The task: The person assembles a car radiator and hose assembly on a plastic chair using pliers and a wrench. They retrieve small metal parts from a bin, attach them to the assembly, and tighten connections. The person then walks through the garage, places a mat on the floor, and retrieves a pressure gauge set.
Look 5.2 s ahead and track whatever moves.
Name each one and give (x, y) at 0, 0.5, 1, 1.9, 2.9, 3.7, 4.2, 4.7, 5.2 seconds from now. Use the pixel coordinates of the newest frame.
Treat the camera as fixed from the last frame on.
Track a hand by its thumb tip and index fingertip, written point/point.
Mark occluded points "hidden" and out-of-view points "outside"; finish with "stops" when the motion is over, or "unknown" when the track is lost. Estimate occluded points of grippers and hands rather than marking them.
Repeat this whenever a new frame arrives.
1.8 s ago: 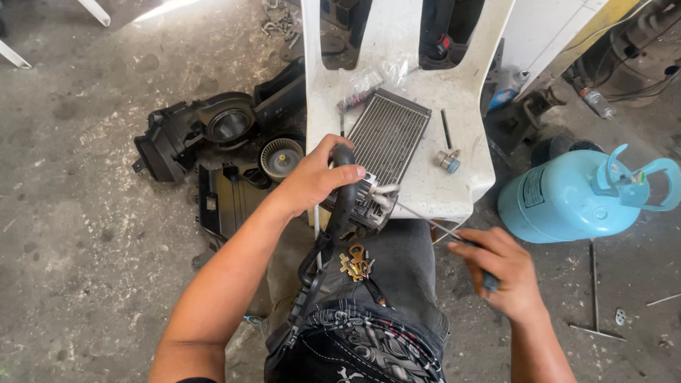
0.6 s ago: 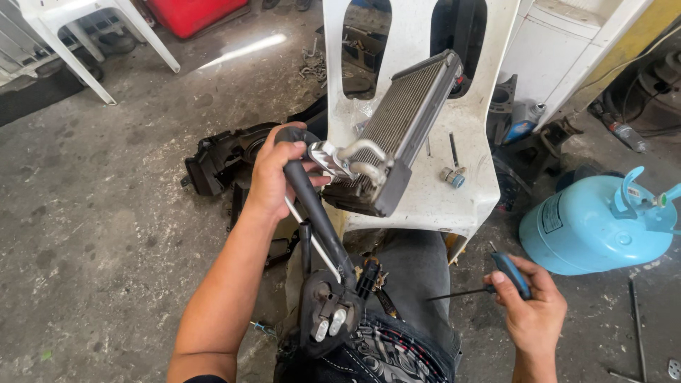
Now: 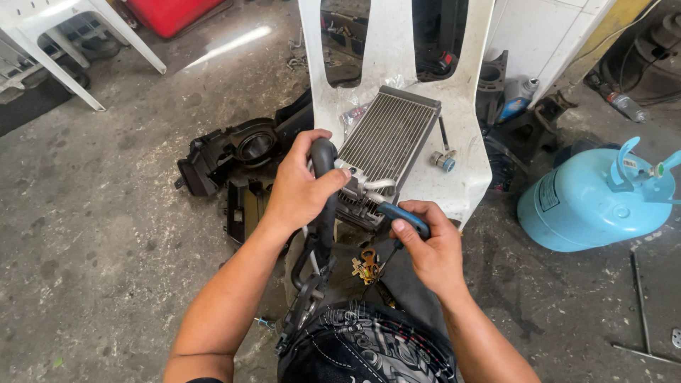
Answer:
finned radiator core with black hoses: (385, 147) (386, 150) (384, 144) (384, 142) (394, 137) (384, 142) (380, 139) (382, 141) (386, 139)
blue T-handle hex wrench: (403, 219) (401, 216) (395, 215) (396, 215) (388, 211) (399, 192) (388, 177) (379, 183) (383, 189)
left hand: (345, 174)/(330, 140) (355, 178)/(340, 146) (353, 180)/(338, 148) (354, 176)/(347, 153) (352, 174)/(347, 150) (329, 135)/(334, 126) (331, 136)/(336, 127) (332, 140)/(338, 130) (333, 143)/(339, 129)
right hand: (396, 222)/(401, 210) (392, 220)/(402, 206) (387, 220)/(397, 208) (400, 217)/(387, 220) (408, 217)/(399, 224) (385, 193)/(397, 179) (377, 177)/(386, 172) (368, 189)/(378, 172) (372, 192)/(384, 180)

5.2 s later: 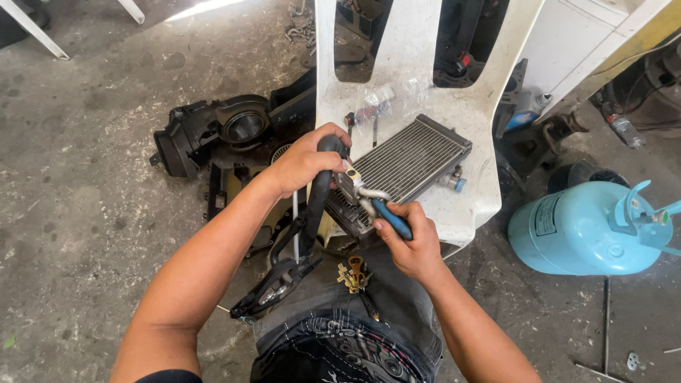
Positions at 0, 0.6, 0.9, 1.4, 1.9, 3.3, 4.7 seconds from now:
finned radiator core with black hoses: (404, 167) (407, 175) (415, 178) (413, 177) (412, 179) (353, 127) (386, 168)
blue T-handle hex wrench: (392, 219) (389, 239) (387, 244) (387, 246) (386, 245) (471, 141) (437, 141)
left hand: (344, 165)/(350, 147) (340, 178)/(349, 157) (339, 179)/(351, 158) (339, 181)/(349, 159) (339, 181)/(349, 158) (280, 220)/(290, 172) (166, 159)/(142, 150)
right hand: (379, 221)/(393, 209) (381, 249)/(382, 244) (377, 260)/(385, 252) (378, 259)/(386, 248) (381, 254)/(389, 248) (464, 157)/(472, 122) (449, 187)/(475, 154)

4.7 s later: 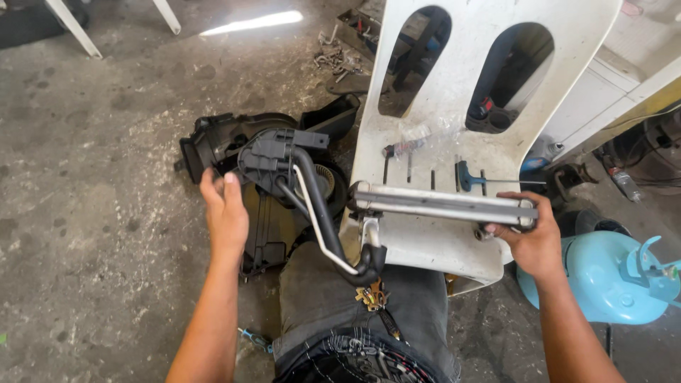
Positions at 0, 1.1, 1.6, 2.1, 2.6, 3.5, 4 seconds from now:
finned radiator core with black hoses: (436, 205) (360, 247) (333, 218) (339, 193) outside outside outside
left hand: (234, 177)/(207, 165) (100, 317)/(147, 278) (107, 277)/(157, 251) (81, 210)/(146, 169) outside outside outside
right hand: (488, 228)/(514, 200) (439, 272)/(449, 217) (416, 198)/(407, 180) (416, 190)/(402, 184) outside outside outside

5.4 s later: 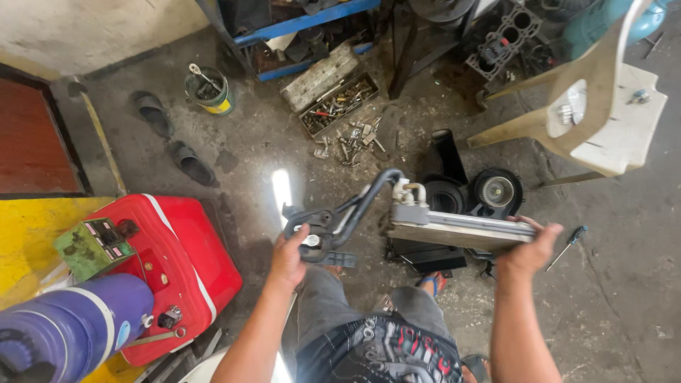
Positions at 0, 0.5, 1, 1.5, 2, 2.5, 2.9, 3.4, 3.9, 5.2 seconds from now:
finned radiator core with black hoses: (452, 228) (288, 147) (275, 137) (278, 141) (274, 140) (274, 140) (276, 141) (270, 147) (265, 149) (264, 141)
open metal toolbox of fittings: (336, 103) (336, 103) (336, 103) (336, 103) (333, 107) (335, 114) (336, 116) (331, 120) stops
left hand: (304, 226)/(306, 217) (224, 183)/(218, 179) (240, 161)/(231, 157) (241, 144)/(237, 142) (237, 143)/(232, 141) (236, 143)/(231, 141) (239, 148)/(233, 145) (235, 147)/(235, 149) (241, 141)/(245, 140) (249, 142)/(258, 136)
right hand: (560, 231)/(524, 220) (370, 150)/(365, 161) (389, 139)/(392, 142) (360, 110)/(367, 109) (337, 122)/(340, 114) (331, 127)/(343, 124) (336, 120)/(332, 112) (334, 116)/(332, 110) (269, 142)/(267, 136) (269, 149)/(269, 148)

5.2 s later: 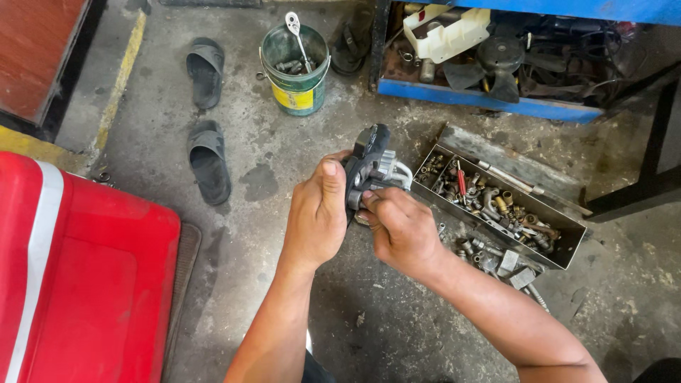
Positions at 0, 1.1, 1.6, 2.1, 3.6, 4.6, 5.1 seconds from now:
finned radiator core with black hoses: (372, 181) (402, 195) (414, 198) (412, 198) (392, 196) (375, 197) (373, 199)
metal pipe fitting with block end: (364, 216) (367, 201) (370, 191) (358, 185) (361, 186) (366, 207) (283, 208)
metal block fitting with short pipe: hidden hidden hidden hidden (465, 163) (356, 183) (279, 184)
left hand: (330, 160)/(357, 158) (355, 180)/(345, 162) (361, 167)/(351, 153) (347, 162)/(340, 148) (343, 159)/(339, 149) (343, 175)/(346, 160) (253, 179)/(272, 165)
right hand: (364, 207)/(368, 205) (404, 205)/(409, 180) (471, 232)/(486, 218) (482, 236)/(485, 230) (470, 178)/(478, 169) (365, 195)/(360, 170) (296, 197)/(291, 176)

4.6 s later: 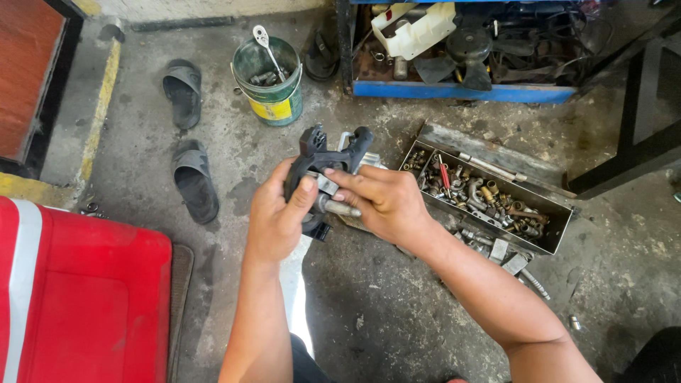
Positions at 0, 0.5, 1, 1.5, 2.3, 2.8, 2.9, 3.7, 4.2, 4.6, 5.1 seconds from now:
finned radiator core with black hoses: (346, 197) (350, 199) (350, 206) (333, 215) (333, 225) (345, 226) (353, 225) (378, 223) (378, 219) (405, 185) hidden
metal pipe fitting with block end: (338, 207) (260, 218) (255, 228) (270, 240) (280, 231) (330, 218) (346, 217) (385, 211) (379, 207) hidden hidden
metal block fitting with short pipe: (327, 185) (251, 194) (242, 204) (259, 214) (273, 200) (324, 188) (343, 185) (383, 179) (375, 175) hidden hidden
left hand: (310, 179)/(316, 164) (224, 192)/(245, 176) (241, 213)/(239, 186) (249, 217)/(261, 195) (253, 196)/(276, 177) (310, 177)/(314, 166) (328, 176)/(330, 165) (372, 167)/(367, 162) (366, 164)/(360, 161) (357, 173)/(341, 164) unknown
right hand: (337, 195)/(329, 172) (270, 205)/(263, 185) (258, 217)/(245, 194) (269, 226)/(256, 163) (285, 212)/(291, 154) (334, 201)/(330, 180) (349, 198)/(347, 177) (380, 196)/(383, 170) (386, 182)/(382, 165) (449, 194)/(429, 190) outside

